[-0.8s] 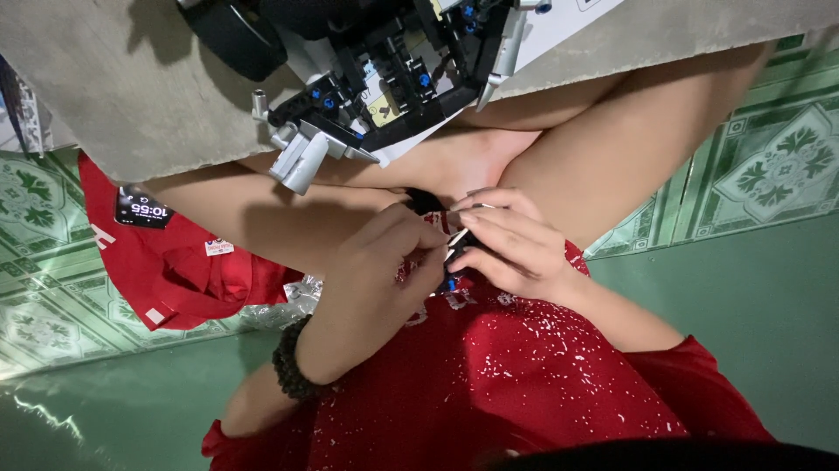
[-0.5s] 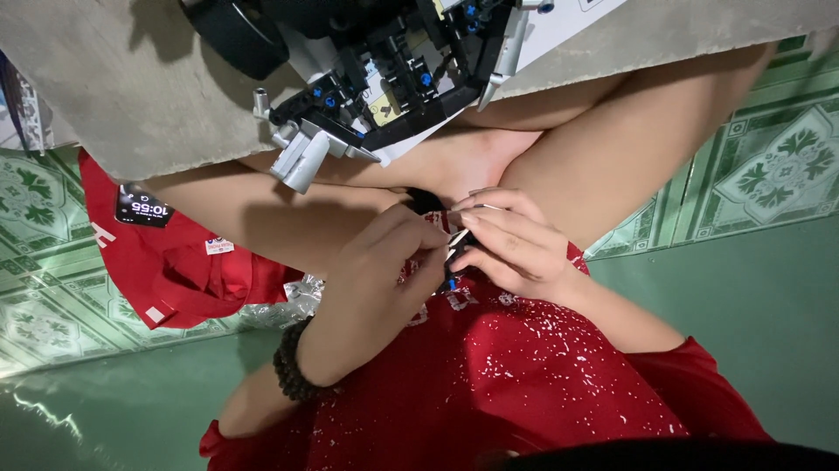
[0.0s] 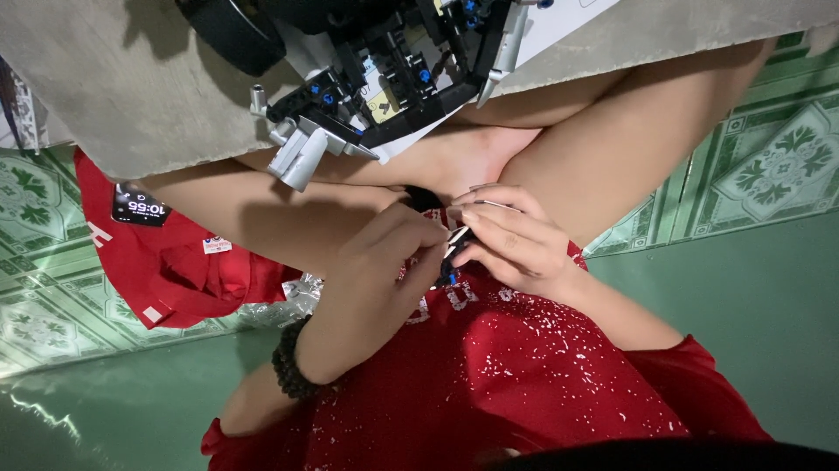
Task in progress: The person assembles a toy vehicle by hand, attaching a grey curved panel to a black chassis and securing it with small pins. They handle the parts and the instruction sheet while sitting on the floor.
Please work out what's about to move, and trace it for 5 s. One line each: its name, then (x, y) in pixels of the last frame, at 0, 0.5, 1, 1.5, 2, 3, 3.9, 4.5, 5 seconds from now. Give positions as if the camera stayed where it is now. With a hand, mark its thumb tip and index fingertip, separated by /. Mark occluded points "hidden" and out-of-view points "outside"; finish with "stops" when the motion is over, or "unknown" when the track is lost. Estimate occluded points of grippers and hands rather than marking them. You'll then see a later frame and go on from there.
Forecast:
grey curved panel assembly: (458, 243) (457, 242) (463, 256) (401, 271) (412, 208) (384, 19) outside hidden hidden
left hand: (438, 257)/(442, 246) (439, 256)/(445, 239) (389, 221)/(412, 205) (384, 257)/(426, 224) (303, 227)/(348, 160) (339, 133)/outside (217, 143)/outside unknown
right hand: (448, 257)/(460, 213) (448, 256)/(456, 218) (501, 309)/(517, 323) (500, 236)/(555, 102) (459, 208)/(491, 84) (433, 16)/outside (412, 1)/outside unknown

